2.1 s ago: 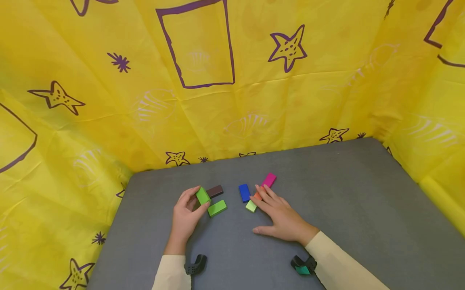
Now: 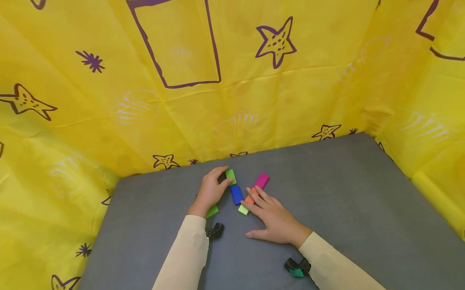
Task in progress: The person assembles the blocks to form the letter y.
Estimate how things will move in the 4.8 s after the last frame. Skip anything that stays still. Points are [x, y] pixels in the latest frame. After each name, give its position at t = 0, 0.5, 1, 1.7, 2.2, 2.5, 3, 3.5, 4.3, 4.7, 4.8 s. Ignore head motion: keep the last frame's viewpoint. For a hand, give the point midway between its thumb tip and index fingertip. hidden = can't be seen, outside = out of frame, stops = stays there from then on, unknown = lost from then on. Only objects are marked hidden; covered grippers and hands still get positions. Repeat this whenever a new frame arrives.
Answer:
left hand: [228, 173] [229, 174] [230, 175] [230, 176] [210, 163] [192, 163] [171, 177] [175, 197] [187, 209] [199, 213] [200, 213]

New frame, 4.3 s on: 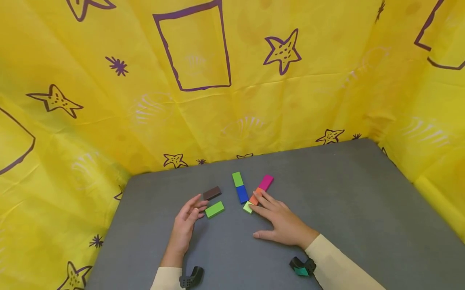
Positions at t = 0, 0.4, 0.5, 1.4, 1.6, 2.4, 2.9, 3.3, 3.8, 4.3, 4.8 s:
green rectangular block: [214, 209] [214, 209] [214, 209] [215, 209] [215, 209] [226, 213] [235, 217] [239, 219] stops
left hand: [196, 204] [206, 209] [207, 209] [209, 212] [209, 212] [221, 217] [228, 219] [234, 222] [228, 221] [232, 221] [233, 222]

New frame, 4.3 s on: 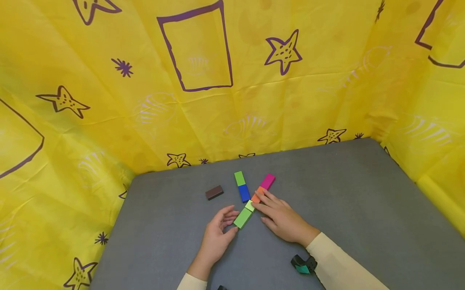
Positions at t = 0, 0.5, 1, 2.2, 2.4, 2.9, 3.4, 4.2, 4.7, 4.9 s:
left hand: [233, 220] [235, 220] [233, 217] [164, 179] [164, 174] [183, 176] [205, 184] [212, 189] stops
right hand: [254, 213] [254, 213] [253, 214] [249, 229] [249, 228] unknown

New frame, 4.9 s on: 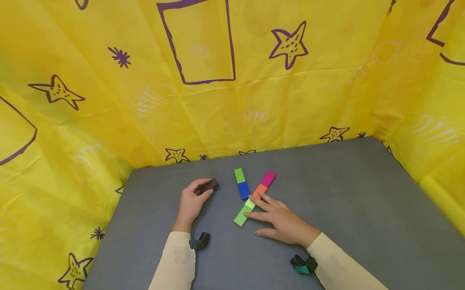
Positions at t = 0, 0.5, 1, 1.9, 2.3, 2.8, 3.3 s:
dark brown rectangular block: [210, 185] [211, 188] [210, 193] [215, 221] [223, 231] [227, 235] hidden
left hand: [209, 186] [210, 188] [209, 193] [215, 222] [224, 231] [216, 231] unknown

